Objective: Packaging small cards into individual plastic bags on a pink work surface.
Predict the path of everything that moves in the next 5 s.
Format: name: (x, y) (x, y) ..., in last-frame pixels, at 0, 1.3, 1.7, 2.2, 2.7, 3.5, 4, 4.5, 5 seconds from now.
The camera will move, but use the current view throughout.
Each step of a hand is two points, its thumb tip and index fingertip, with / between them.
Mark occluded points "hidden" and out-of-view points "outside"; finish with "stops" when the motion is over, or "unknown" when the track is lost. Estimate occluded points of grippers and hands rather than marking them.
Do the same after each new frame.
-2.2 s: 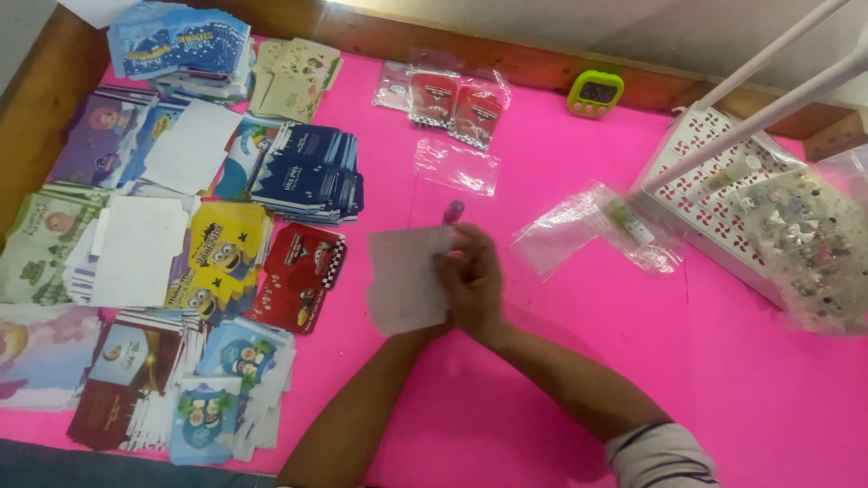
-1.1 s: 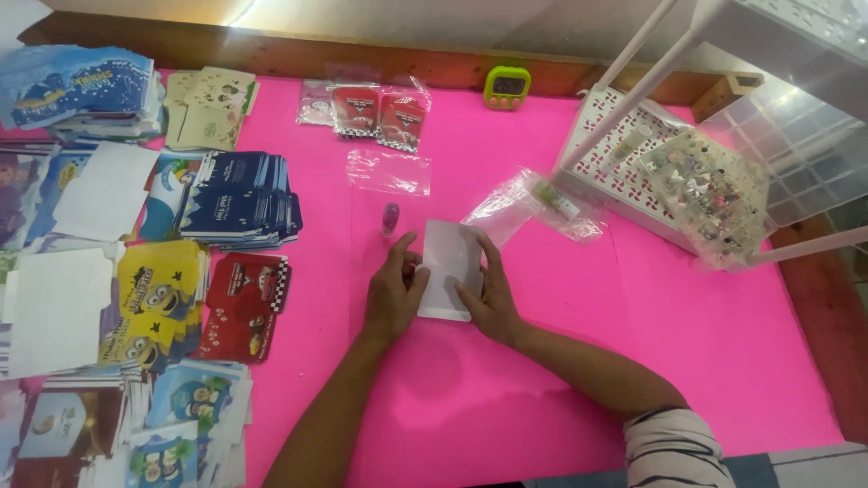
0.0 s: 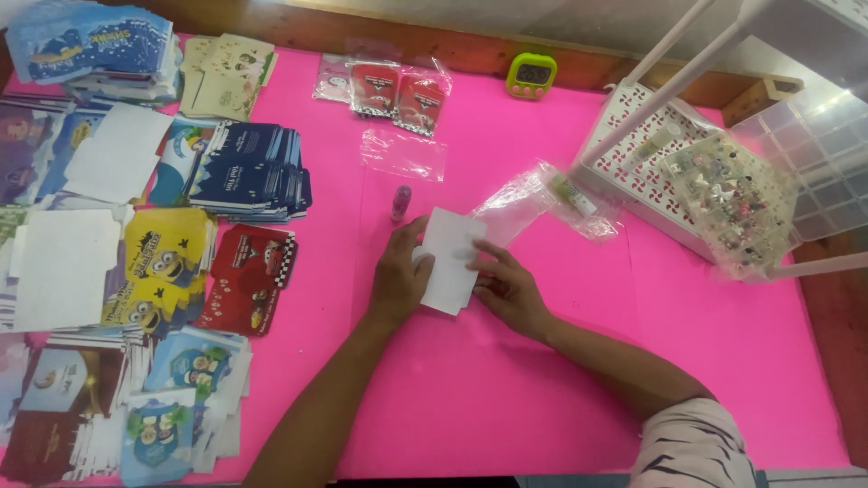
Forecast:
red Cars card envelope with white inside: (449, 260) (457, 269) stops
purple glue stick: (400, 203) (405, 213) (432, 252) (470, 276) (489, 284) (464, 309) (465, 296) (477, 293) (483, 289)
left hand: (427, 253)/(426, 217) (426, 222)/(412, 198) (447, 273)/(425, 221) (492, 307)/(448, 235) (450, 311)/(446, 241) (447, 325)/(448, 247) (451, 325)/(450, 248) stops
right hand: (477, 287)/(471, 262) (469, 296)/(468, 296) (474, 295)/(474, 274) (492, 298)/(484, 291) (501, 291)/(490, 270) (466, 315)/(456, 297) (463, 308)/(456, 285) (479, 302)/(471, 280) (486, 298)/(478, 278)

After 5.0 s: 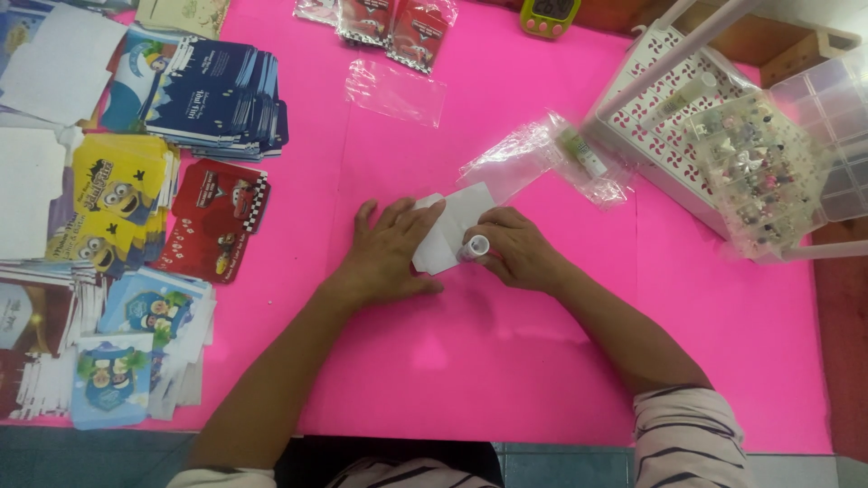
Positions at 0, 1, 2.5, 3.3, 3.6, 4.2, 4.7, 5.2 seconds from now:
red Cars card envelope with white inside: (448, 228) (466, 239) (466, 236) (467, 240) (469, 233) (419, 207) (413, 203) (414, 199)
purple glue stick: (472, 248) (442, 259) (466, 280) (520, 229) (555, 197) (559, 205) stops
left hand: (441, 285)/(442, 208) (413, 238)/(428, 176) (431, 237)/(447, 198) (434, 245)/(449, 210) (453, 276)/(461, 216) (415, 214)/(411, 189) (412, 200)/(400, 176) (415, 232)/(405, 193)
right hand: (474, 258)/(467, 236) (441, 266)/(433, 243) (464, 292)/(456, 269) (530, 242)/(516, 225) (543, 217)/(544, 190) (546, 220)/(557, 187) (429, 280)/(429, 240) (423, 252)/(427, 226)

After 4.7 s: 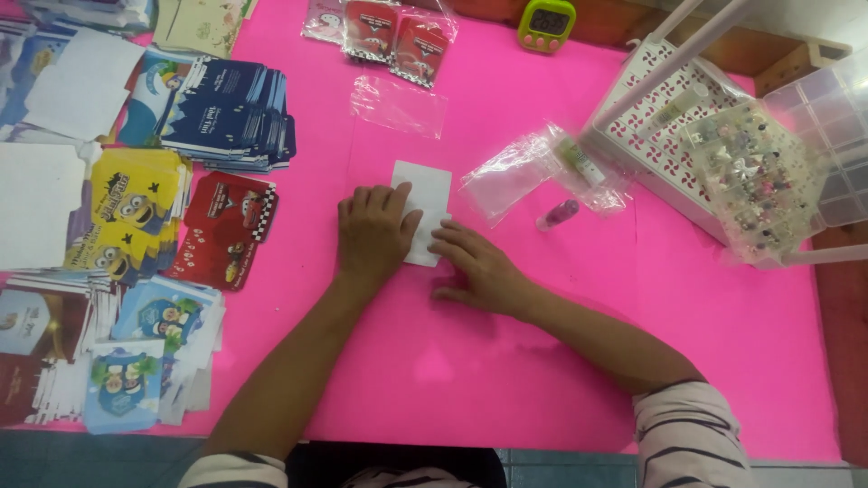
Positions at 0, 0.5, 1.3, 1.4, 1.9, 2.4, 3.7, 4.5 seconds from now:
left hand: (416, 211)/(403, 187) (418, 242)/(408, 203) (414, 242)/(407, 216) (421, 246)/(410, 207) (412, 242)/(414, 208) (398, 235)/(418, 243) (399, 233)/(423, 245) (421, 247)/(432, 243)
right hand: (432, 288)/(432, 248) (426, 261)/(430, 236) (437, 247)/(428, 249) (436, 249)/(427, 250) (448, 252)/(433, 252) (458, 247)/(457, 242) (461, 247)/(430, 235) (455, 241)/(437, 213)

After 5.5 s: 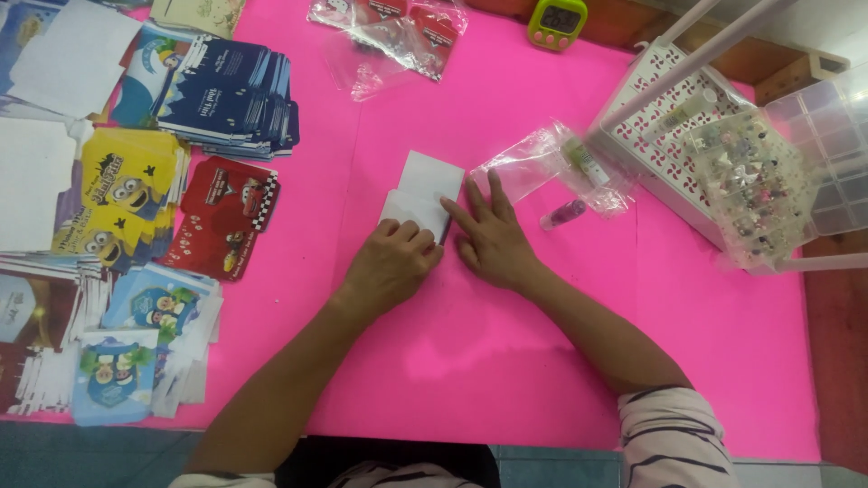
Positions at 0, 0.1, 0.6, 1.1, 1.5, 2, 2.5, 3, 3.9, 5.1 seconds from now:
red Cars card envelope with white inside: (423, 199) (423, 200) (421, 203) (421, 203) (418, 203) (420, 212) (413, 225) (424, 210) (421, 219) (422, 242)
left hand: (428, 252)/(429, 254) (430, 253)/(429, 257) (432, 253)/(431, 259) (431, 255)/(430, 260) (431, 253)/(431, 258) (431, 252)/(432, 259) (430, 256)/(431, 263) (432, 256)/(435, 259) (418, 204)/(409, 173) (421, 236)/(418, 184)
right hand: (463, 237)/(444, 200) (462, 239)/(443, 201) (462, 240)/(440, 204) (463, 241)/(443, 202) (463, 238)/(444, 203) (476, 234)/(470, 195) (462, 230)/(440, 216) (456, 239)/(456, 237) (431, 274)/(446, 243) (445, 252)/(455, 245)

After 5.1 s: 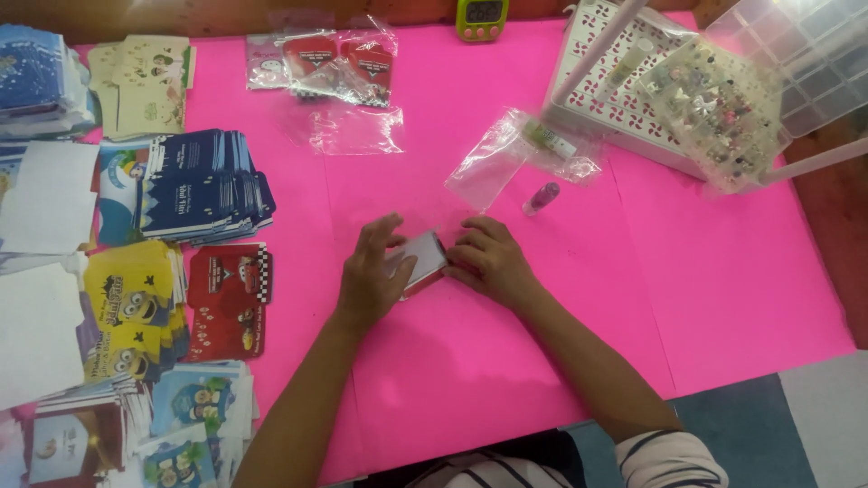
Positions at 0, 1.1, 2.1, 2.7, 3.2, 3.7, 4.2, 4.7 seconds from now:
red Cars card envelope with white inside: (418, 263) (418, 271) (417, 266) (429, 242) (383, 220) (375, 220) (335, 208) (329, 197)
small clear plastic bag: (357, 131) (357, 131) (357, 131) (357, 131) (357, 131) (368, 146) (394, 198) (414, 224)
left hand: (415, 258)/(397, 214) (413, 253)/(410, 244) (410, 241)/(410, 238) (405, 237)/(391, 202) (381, 225)/(326, 196) (371, 225)/(320, 198) (335, 213)/(278, 193) (353, 210)/(326, 182)
right hand: (442, 264)/(450, 255) (444, 271)/(428, 249) (439, 278)/(437, 238) (459, 249)/(460, 246) (418, 202)/(396, 172) (401, 199)/(403, 171) (394, 205)/(406, 190) (420, 234)/(427, 203)

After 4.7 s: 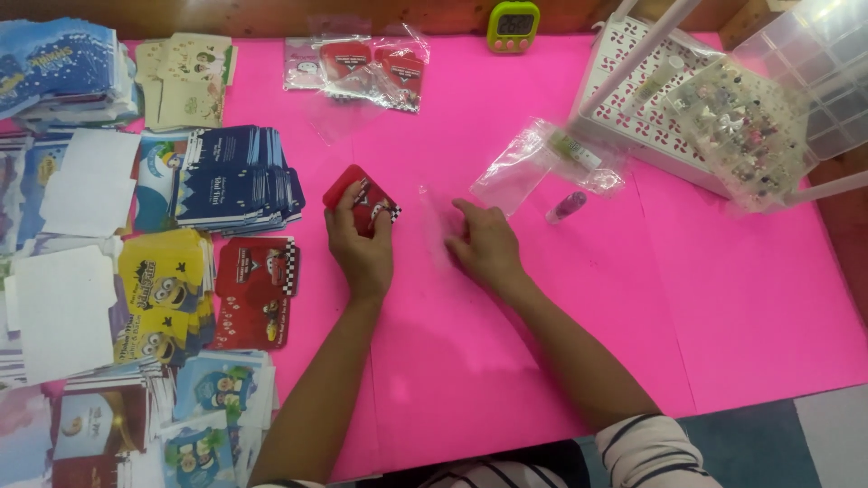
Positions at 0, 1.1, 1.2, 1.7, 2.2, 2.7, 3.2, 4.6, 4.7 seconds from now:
red Cars card envelope with white inside: (361, 199) (389, 208) (397, 212) (380, 196) (391, 198) (413, 202) (407, 214) (413, 224) (415, 224)
small clear plastic bag: (439, 230) (444, 254) (446, 253) (444, 266) (450, 272) (448, 266) (442, 270) (451, 272) (452, 272)
left hand: (383, 214)/(360, 185) (405, 217)/(403, 217) (413, 222)/(410, 224) (385, 217)/(385, 192) (387, 214)/(385, 186) (398, 230)/(408, 194) (421, 232)/(414, 206) (417, 240)/(381, 185) (416, 240)/(390, 187)
right hand: (444, 240)/(452, 210) (441, 232)/(429, 221) (439, 230)/(430, 219) (438, 236)/(439, 223) stops

